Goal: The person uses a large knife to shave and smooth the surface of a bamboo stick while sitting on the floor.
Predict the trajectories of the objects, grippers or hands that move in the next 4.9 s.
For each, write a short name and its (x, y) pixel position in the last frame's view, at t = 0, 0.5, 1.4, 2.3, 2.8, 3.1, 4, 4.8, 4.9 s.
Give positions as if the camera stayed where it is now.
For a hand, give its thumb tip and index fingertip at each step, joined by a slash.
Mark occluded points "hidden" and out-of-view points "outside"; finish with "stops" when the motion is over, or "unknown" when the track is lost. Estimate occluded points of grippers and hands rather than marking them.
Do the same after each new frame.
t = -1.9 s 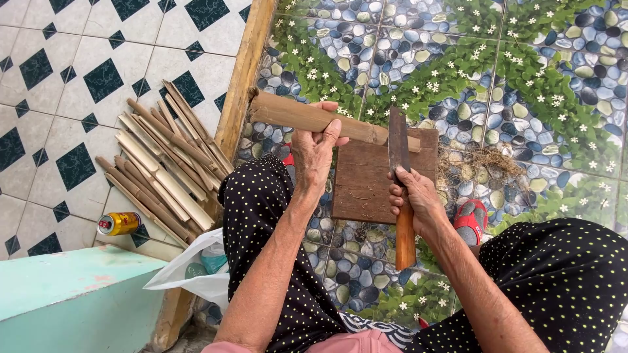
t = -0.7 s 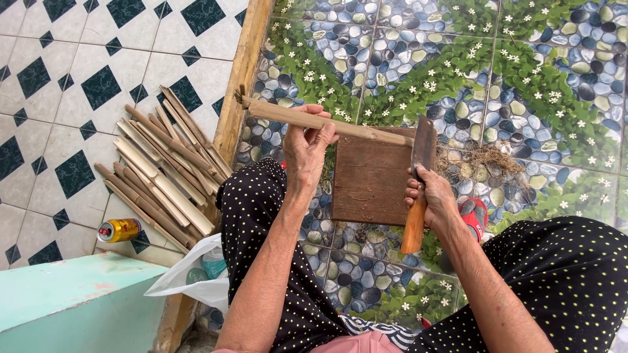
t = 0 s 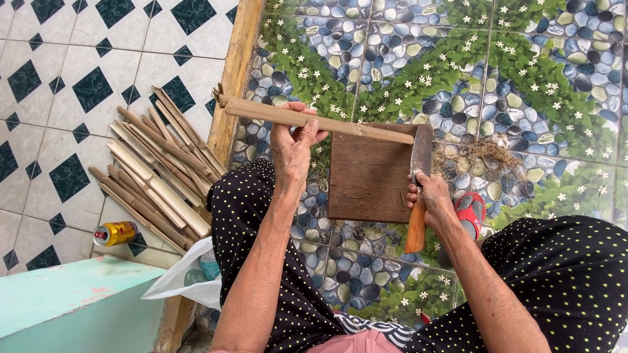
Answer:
split bamboo stick: (314, 122) (315, 122) (317, 122) (318, 122) (321, 123) (321, 124) (323, 123) (342, 128) (357, 135)
large knife with wooden handle: (419, 182) (419, 183) (398, 182) (393, 178) (382, 179) (387, 178) (374, 180) (421, 151) (419, 147)
left hand: (315, 118)/(304, 109) (315, 118)/(305, 110) (318, 117)/(307, 112) (319, 119)/(309, 110) (322, 120)/(310, 111) (325, 120)/(313, 113) (320, 116)/(305, 114) (360, 130)/(345, 119) (384, 140)/(366, 125)
right hand: (417, 172)/(408, 176) (417, 173)/(409, 177) (395, 172)/(390, 179) (389, 166)/(384, 175) (376, 166)/(373, 178) (383, 164)/(379, 174) (370, 168)/(365, 181) (399, 159)/(403, 150) (394, 160)/(403, 144)

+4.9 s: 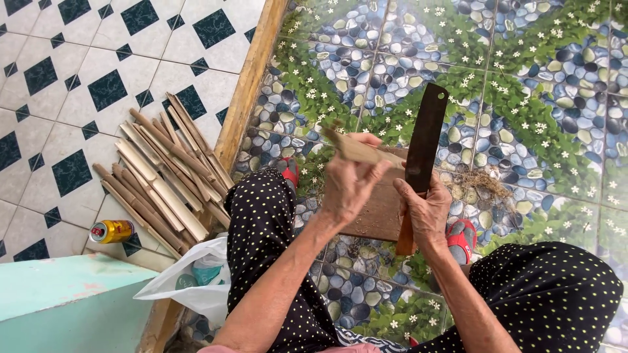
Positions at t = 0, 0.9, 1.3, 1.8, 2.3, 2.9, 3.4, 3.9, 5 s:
split bamboo stick: (365, 153) (481, 166) (463, 156) (406, 150) (359, 129) (338, 125) (320, 123) (303, 120) (300, 121)
large knife with wooden handle: (420, 169) (472, 167) (488, 172) (457, 175) (508, 177) (502, 178) (502, 179) (520, 180) (485, 182)
left hand: (390, 159)/(374, 145) (436, 186)/(439, 184) (416, 173)/(410, 161) (362, 142)/(372, 141) (325, 121)/(336, 125) (309, 115)/(319, 120) (303, 115)/(312, 117) (298, 112)/(303, 113) (320, 122)/(326, 119)
right hand: (396, 179)/(405, 165) (442, 164)/(446, 179) (466, 160)/(464, 170) (447, 164)/(439, 170) (539, 157)/(506, 151) (508, 157)/(498, 163) (488, 161)/(487, 168) (498, 162)/(500, 170) (469, 165)/(468, 161)

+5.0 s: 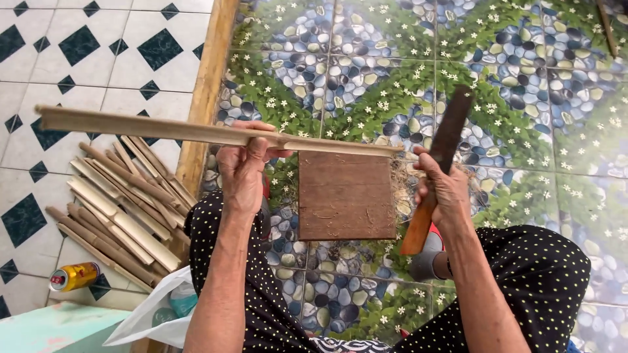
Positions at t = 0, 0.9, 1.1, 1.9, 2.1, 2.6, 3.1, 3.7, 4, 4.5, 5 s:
split bamboo stick: (240, 136) (228, 131) (203, 131) (294, 135) (297, 138) (290, 156) (290, 159) (298, 158) (298, 159) (303, 162) (306, 165)
large knife with wooden handle: (438, 169) (448, 166) (405, 190) (398, 196) (397, 194) (392, 194) (381, 195) (352, 193) (366, 195) (352, 193) (353, 196)
left hand: (260, 135)/(268, 130) (253, 134)/(263, 128) (243, 129)/(247, 121) (326, 140)/(327, 136) (325, 144)/(326, 138) (298, 152)/(299, 147) (301, 157)/(300, 150) (307, 158)/(304, 152) (307, 158)/(305, 152) (315, 162)/(310, 156) (319, 164)/(314, 159)
right hand: (420, 155)/(420, 151) (429, 156)/(435, 165) (397, 179)/(397, 179) (398, 190)/(395, 188) (397, 188)/(394, 186) (390, 180)/(389, 186) (378, 180)/(375, 189) (348, 177)/(348, 189) (366, 176)/(363, 189) (350, 175)/(348, 191) (349, 178)/(346, 196)

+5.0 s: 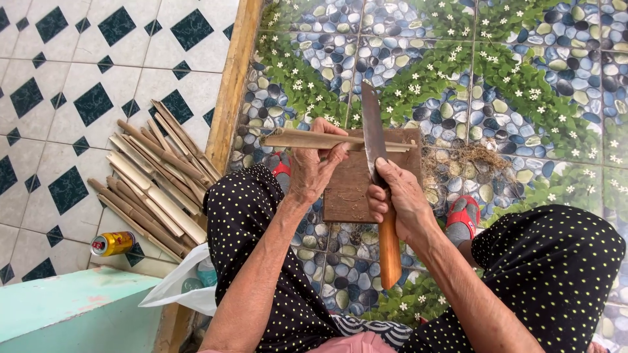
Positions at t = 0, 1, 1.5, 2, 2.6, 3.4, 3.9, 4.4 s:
split bamboo stick: (334, 142) (340, 148) (338, 144) (339, 141) (340, 137) (375, 131) (459, 150) (461, 142)
large knife with wooden handle: (380, 176) (388, 180) (385, 180) (371, 177) (358, 174) (430, 156) (486, 136) (414, 160)
left hand: (347, 142)/(342, 137) (354, 147)/(351, 144) (354, 144)/(350, 143) (355, 139)/(348, 138) (350, 138)/(346, 132) (312, 125)/(313, 128) (380, 166)/(383, 173) (411, 159)/(412, 151)
right hand: (376, 158)/(372, 176) (385, 160)/(380, 179) (383, 159)/(377, 177) (366, 156)/(362, 176) (359, 152)/(352, 176) (414, 160)/(407, 151) (466, 145)/(462, 135) (409, 169)/(408, 164)

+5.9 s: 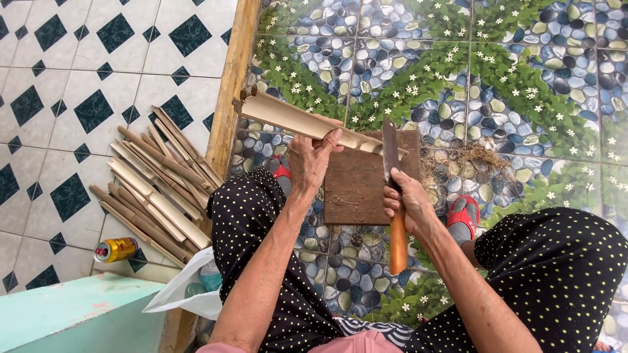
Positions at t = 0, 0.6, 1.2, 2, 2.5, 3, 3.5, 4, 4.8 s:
split bamboo stick: (319, 127) (323, 128) (323, 120) (298, 127) (309, 122) (352, 128) (425, 184) (423, 130) (423, 170)
large knife with wooden handle: (394, 188) (384, 186) (471, 173) (437, 225) (487, 165) (448, 166) (447, 156) (443, 146) (470, 142)
left hand: (327, 140)/(317, 137) (339, 134)/(328, 138) (258, 109)/(264, 116) (251, 114)/(259, 121) (261, 107)/(270, 112) (367, 130)/(370, 128) (425, 191)/(440, 195) (407, 167)/(402, 142) (410, 179)/(424, 165)
right hand: (392, 168)/(385, 178) (383, 165)/(379, 176) (469, 160)/(469, 157) (438, 210)/(436, 210) (493, 145)/(475, 143) (445, 148)/(433, 143) (437, 152)/(432, 153) (416, 153)/(426, 157) (456, 133)/(458, 140)

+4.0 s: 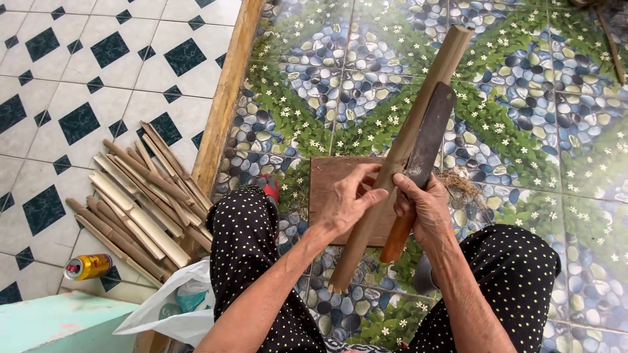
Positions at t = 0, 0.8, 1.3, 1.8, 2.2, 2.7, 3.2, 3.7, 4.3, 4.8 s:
split bamboo stick: (400, 157) (400, 192) (361, 178) (303, 167) stops
large knife with wooden handle: (418, 172) (442, 169) (428, 175) (391, 201) (390, 209) (393, 207) (397, 213) (387, 210) (378, 209) (375, 209)
left hand: (386, 189)/(382, 166) (388, 201)/(402, 188) (371, 177)/(374, 163) (336, 166)/(330, 157) (344, 171)/(338, 161) (335, 171)/(332, 158) (325, 167)/(321, 157) stops
right hand: (394, 177)/(404, 181) (430, 160)/(432, 166) (415, 165)/(415, 172) (387, 189)/(384, 193) (389, 194)/(382, 199) (392, 194)/(386, 200) (395, 199)/(394, 205) (384, 194)/(385, 202) (381, 194)/(378, 203) (374, 191)/(374, 202)

